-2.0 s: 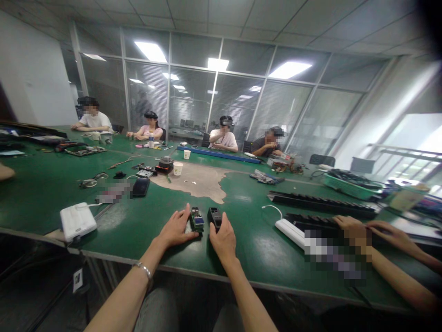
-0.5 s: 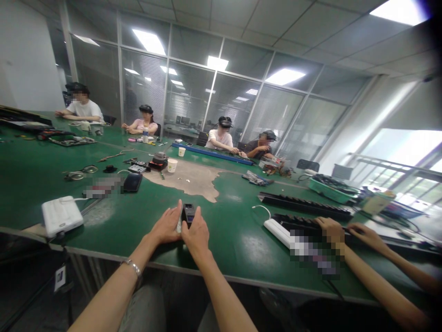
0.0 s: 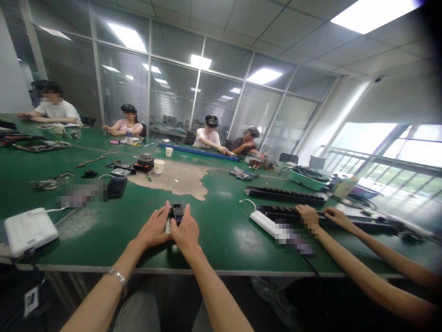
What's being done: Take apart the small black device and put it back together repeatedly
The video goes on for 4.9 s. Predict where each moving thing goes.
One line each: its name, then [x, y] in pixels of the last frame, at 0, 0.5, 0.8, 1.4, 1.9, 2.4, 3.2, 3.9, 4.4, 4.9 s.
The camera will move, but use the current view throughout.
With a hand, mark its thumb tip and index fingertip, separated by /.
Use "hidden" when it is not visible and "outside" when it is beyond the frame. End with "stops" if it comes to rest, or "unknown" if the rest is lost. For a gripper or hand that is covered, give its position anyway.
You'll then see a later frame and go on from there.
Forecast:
black plastic device cover: [177, 215] [194, 211] [195, 215] [193, 214] [178, 209] [176, 211] [175, 217] [190, 210] [193, 218] [192, 217]
right hand: [176, 219]/[190, 204] [193, 215]/[207, 204] [194, 220]/[206, 209] [193, 216]/[204, 205] [178, 214]/[191, 201] [175, 216]/[189, 200] [173, 220]/[189, 207] [190, 211]/[206, 202] [192, 221]/[207, 210] [191, 221]/[204, 209]

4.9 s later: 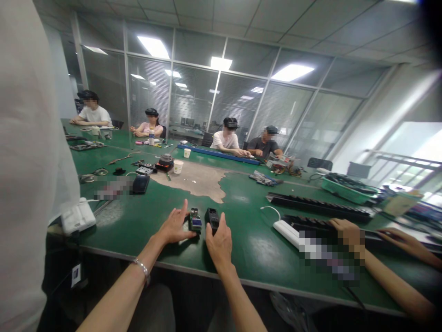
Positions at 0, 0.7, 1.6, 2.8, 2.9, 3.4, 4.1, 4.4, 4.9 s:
black plastic device cover: [212, 219] [196, 214] [193, 218] [210, 221] [211, 220] [201, 212] [195, 219] [195, 220] [200, 210]
right hand: [212, 224]/[225, 213] [195, 218]/[210, 204] [194, 221]/[208, 207] [209, 225]/[225, 214] [209, 226]/[226, 214] [203, 214]/[219, 201] [194, 225]/[209, 210] [194, 224]/[211, 208] [200, 216]/[218, 203]

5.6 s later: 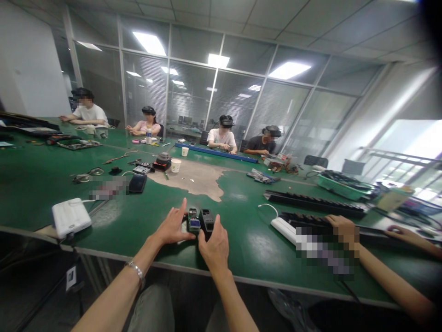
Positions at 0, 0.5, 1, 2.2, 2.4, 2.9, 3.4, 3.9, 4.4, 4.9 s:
black plastic device cover: [207, 221] [206, 222] [206, 225] [188, 225] [188, 225] [191, 221] [209, 227] [208, 226] [195, 219] [189, 224]
left hand: [194, 238]/[186, 200] [191, 240]/[186, 203] [191, 249]/[185, 217] [182, 242]/[181, 208] [182, 243]/[180, 208] [186, 245]/[184, 212] [191, 249]/[186, 215] [191, 245]/[186, 214] [189, 243]/[186, 215] [181, 237]/[182, 211]
right hand: [205, 230]/[220, 215] [206, 231]/[219, 215] [205, 231]/[214, 222] [187, 233]/[197, 221] [187, 234]/[196, 223] [190, 224]/[199, 220] [208, 231]/[218, 224] [206, 235]/[216, 222] [194, 225]/[204, 214] [186, 232]/[197, 219]

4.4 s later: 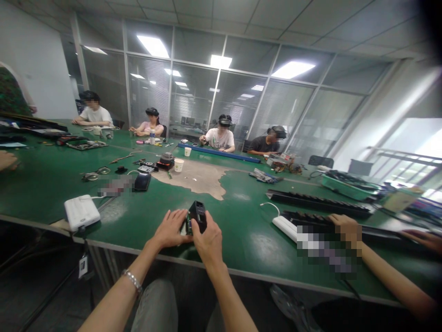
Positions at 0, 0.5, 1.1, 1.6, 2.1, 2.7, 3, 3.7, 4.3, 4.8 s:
black plastic device cover: [198, 215] [192, 219] [192, 220] [210, 214] [210, 222] [202, 212] [193, 215] [192, 219] [211, 221] [210, 221]
left hand: [191, 238]/[189, 212] [184, 232]/[185, 207] [185, 233]/[187, 210] [195, 240]/[190, 211] [195, 239]/[189, 211] [194, 238]/[190, 212] [188, 236]/[186, 208] [186, 235]/[186, 208] [195, 239]/[188, 209] [195, 238]/[190, 211]
right hand: [196, 220]/[206, 210] [189, 227]/[200, 215] [189, 226]/[199, 216] [208, 217]/[217, 209] [206, 228]/[219, 217] [202, 216]/[210, 207] [191, 220]/[198, 213] [190, 225]/[202, 212] [208, 226]/[221, 216] [208, 229]/[219, 218]

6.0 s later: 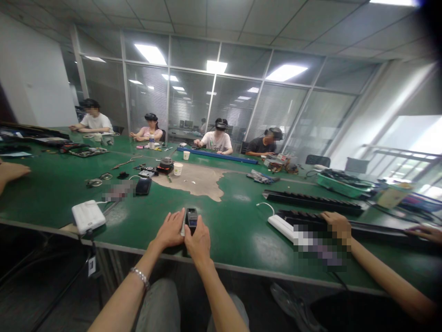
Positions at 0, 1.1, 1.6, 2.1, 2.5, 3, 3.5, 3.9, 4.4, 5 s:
black plastic device cover: [191, 219] [209, 222] [209, 221] [196, 214] [192, 219] [192, 218] [209, 215] [211, 221] [210, 218] [192, 217]
left hand: [184, 233]/[185, 210] [194, 237]/[188, 215] unknown
right hand: [189, 226]/[200, 216] [206, 227]/[217, 218] [207, 227]/[217, 218] [193, 219]/[203, 210] [190, 225]/[200, 215] [189, 225]/[199, 216] [207, 219]/[216, 211] [208, 227]/[219, 218] [208, 223]/[218, 215] [191, 223]/[196, 216]

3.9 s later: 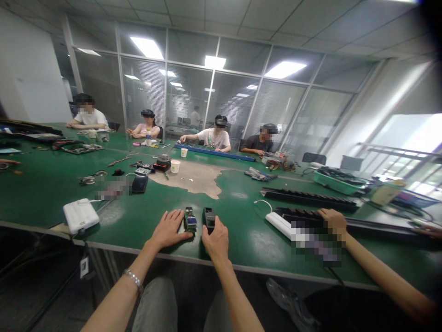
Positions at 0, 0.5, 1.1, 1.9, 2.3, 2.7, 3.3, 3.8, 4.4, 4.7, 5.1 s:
black plastic device cover: [209, 219] [208, 216] [190, 216] [191, 213] [208, 217] [208, 220] [206, 218] [193, 210] [191, 216] [191, 217] [192, 211]
right hand: [206, 226]/[217, 216] [206, 221]/[216, 213] [188, 222]/[193, 215] [189, 217]/[199, 208] [206, 220]/[217, 213] [204, 226]/[218, 216] [203, 222]/[213, 213] [191, 213]/[201, 203] [190, 222]/[198, 211] [190, 222]/[199, 212] [190, 215]/[199, 208]

